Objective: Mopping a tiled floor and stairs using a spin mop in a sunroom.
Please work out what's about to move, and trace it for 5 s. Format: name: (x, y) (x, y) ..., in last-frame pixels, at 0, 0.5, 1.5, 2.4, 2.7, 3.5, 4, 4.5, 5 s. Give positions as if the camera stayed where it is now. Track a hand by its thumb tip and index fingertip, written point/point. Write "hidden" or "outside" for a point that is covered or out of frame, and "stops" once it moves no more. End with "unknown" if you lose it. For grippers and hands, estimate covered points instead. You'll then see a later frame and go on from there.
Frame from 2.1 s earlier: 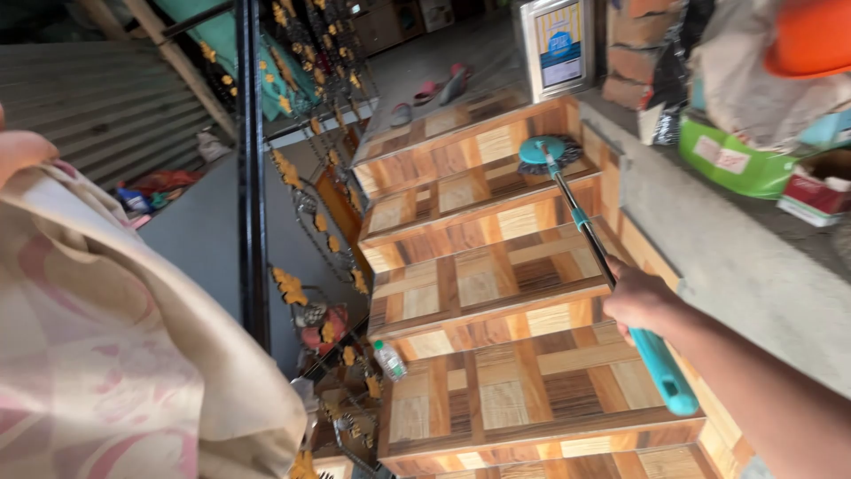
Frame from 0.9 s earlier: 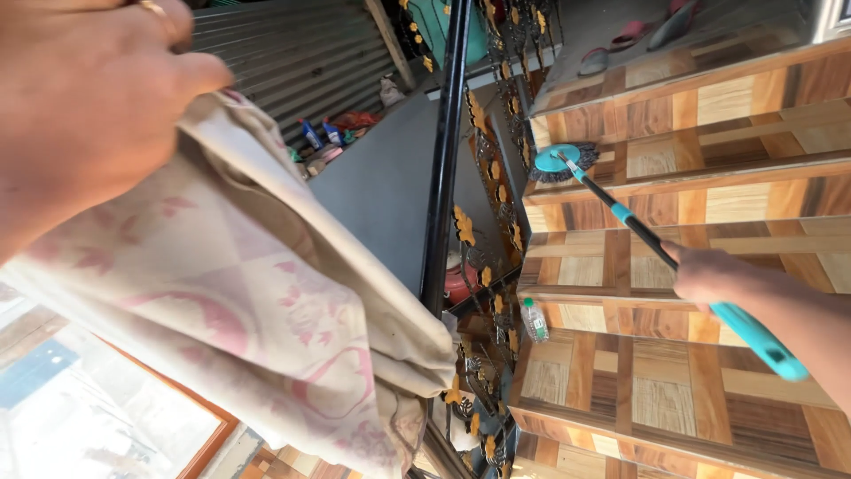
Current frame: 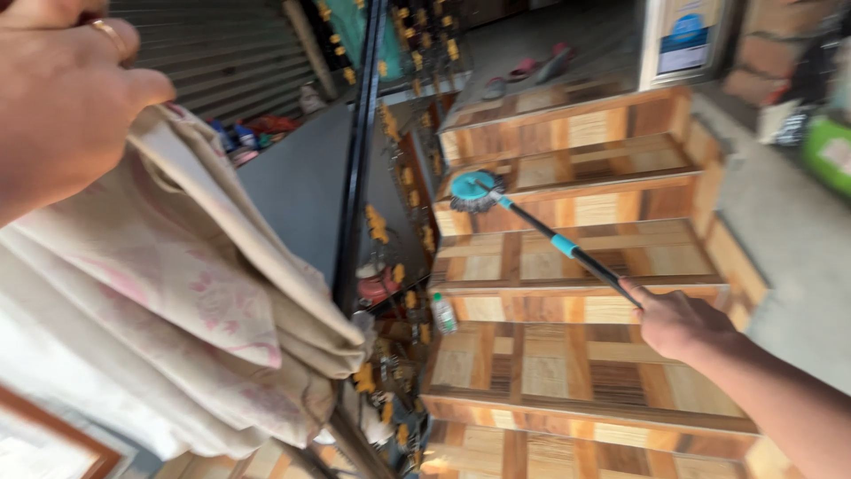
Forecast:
teal spin mop: (564, 245) (678, 305) (758, 343) (838, 441) (793, 375) (817, 412) (818, 396) (779, 358) (715, 380)
cream curtain with pink floral print: (186, 286) (216, 297) (198, 312) (337, 258) (328, 262) (323, 266) (322, 271) (305, 284) (264, 300)
left hand: (126, 104)/(157, 113) (210, 97)/(209, 105) (272, 150)/(286, 149) (367, 106)/(363, 97) (343, 121)/(351, 110) (357, 122)/(372, 102) (358, 131)/(361, 115) (335, 140)/(344, 142) (295, 153)/(297, 157)
right hand: (643, 307)/(622, 279) (807, 420)/(778, 369) outside/(826, 402) outside outside outside outside outside outside/(819, 456)

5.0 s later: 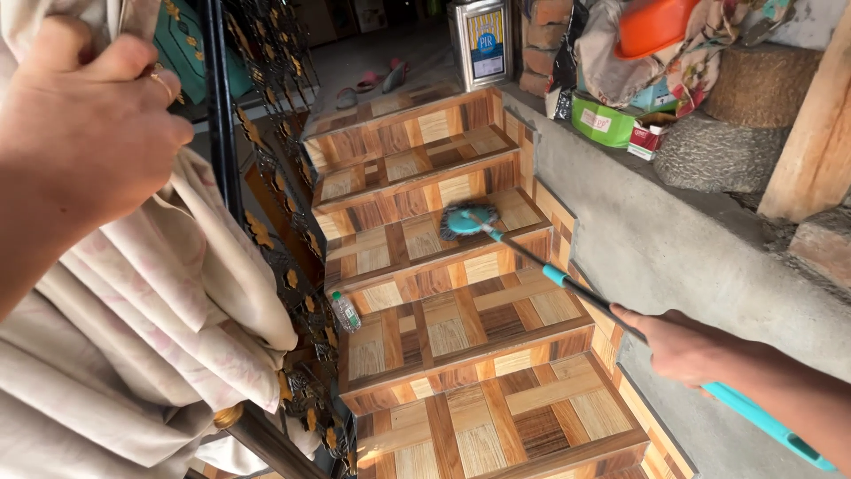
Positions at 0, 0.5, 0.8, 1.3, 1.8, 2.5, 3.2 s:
teal spin mop: (555, 275) (471, 276) (443, 263) (446, 270) (439, 262) (454, 272) (432, 270)
cream curtain with pink floral print: (146, 306) (85, 321) (60, 302) (48, 322) (45, 358) outside outside
left hand: (155, 140)/(158, 145) (77, 156)/(84, 168) (39, 159)/(51, 175) (25, 158)/(33, 115) outside/(10, 209) outside outside
right hand: (678, 346)/(617, 303) (594, 321)/(528, 295) (543, 295)/(493, 278) (558, 289)/(506, 276) (532, 277)/(488, 262) (580, 265)/(520, 265) (561, 266)/(490, 268)

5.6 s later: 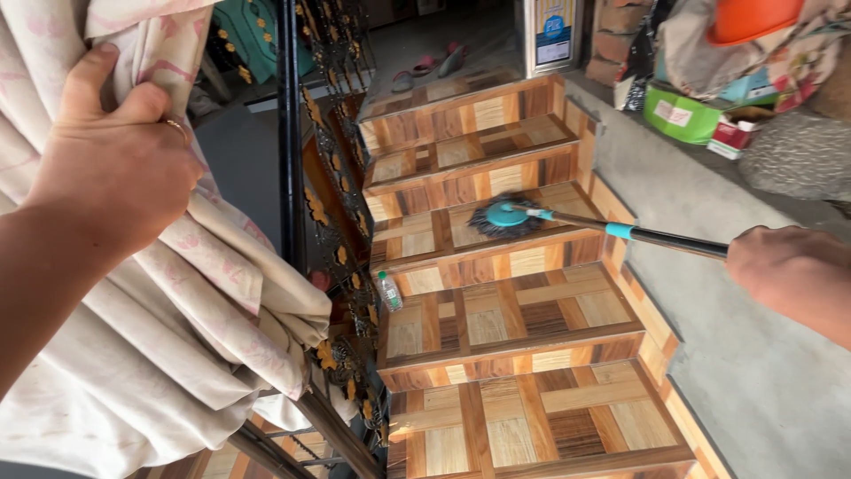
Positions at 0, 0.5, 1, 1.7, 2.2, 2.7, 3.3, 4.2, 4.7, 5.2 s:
teal spin mop: (618, 230) (606, 241) (622, 239) (664, 273) (638, 250) (675, 285) (742, 388) (707, 402) outside (718, 411)
cream curtain with pink floral print: (166, 299) (201, 284) (206, 298) (221, 299) (221, 310) (224, 324) (239, 321) (206, 347) (218, 349) (231, 351)
left hand: (160, 164)/(166, 168) (185, 124)/(187, 171) (215, 172)/(212, 201) (241, 200)/(244, 211) (194, 147)/(199, 178) (243, 218)/(236, 236) (260, 224)/(255, 234) (210, 222)/(210, 249) unknown
right hand: (761, 273)/(758, 288) (660, 305)/(667, 310) (677, 289)/(685, 293) (773, 345)/(770, 339) (732, 322)/(722, 314) (816, 383)/(780, 337) outside outside outside outside

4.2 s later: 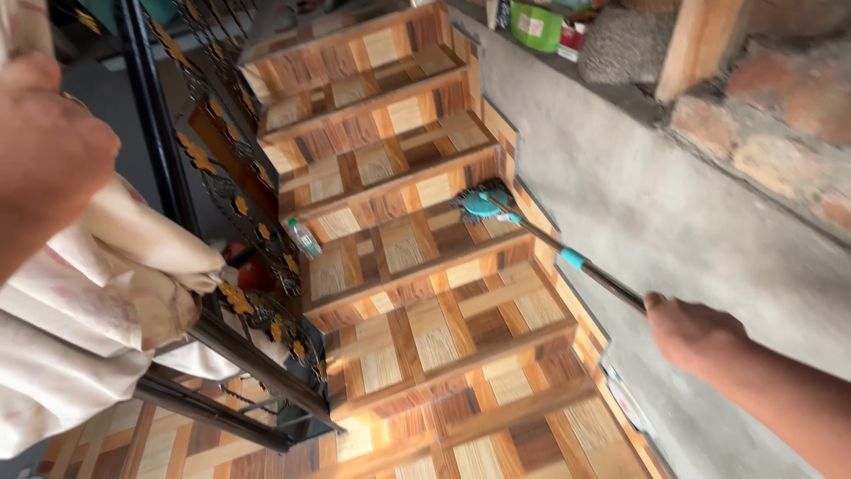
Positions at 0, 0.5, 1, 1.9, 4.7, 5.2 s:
teal spin mop: (572, 258) (620, 300) (579, 263) (479, 287) (464, 277) (485, 287)
cream curtain with pink floral print: (86, 286) (102, 286) (118, 286) (92, 284) (55, 304) (112, 293)
right hand: (694, 334)/(666, 323) (819, 404)/(752, 372) (721, 341)/(671, 311) (574, 365)/(536, 318) (582, 308)/(525, 283) (648, 295)/(555, 281)

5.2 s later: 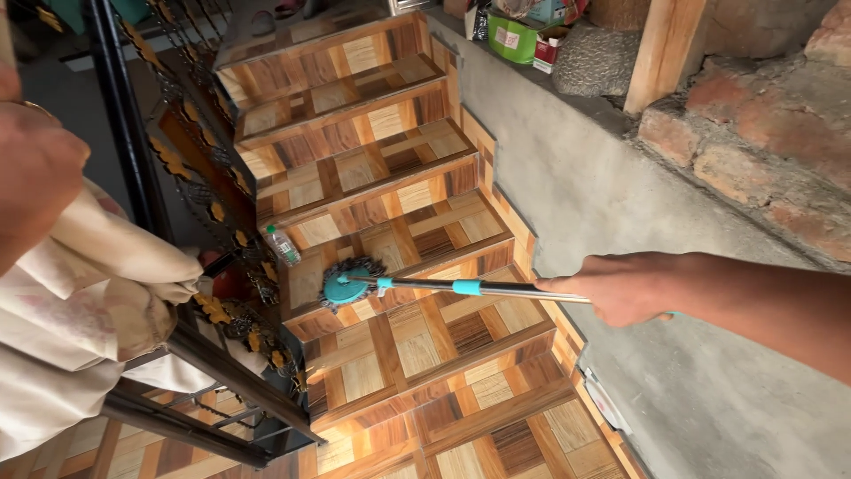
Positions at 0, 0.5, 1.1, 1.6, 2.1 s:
teal spin mop: (467, 287) (429, 291) (403, 315) (440, 302) (502, 268)
cream curtain with pink floral print: (80, 299) (34, 317) (8, 316) (45, 311) (78, 299)
left hand: (42, 111)/(21, 158) (42, 154)/(31, 165) (41, 158)/(39, 180) (66, 170)/(49, 192) (78, 152)/(71, 180)
right hand: (621, 292)/(533, 280) (563, 287)/(492, 284) (523, 329)/(466, 307) (549, 306)/(514, 291) (609, 282)/(577, 264)

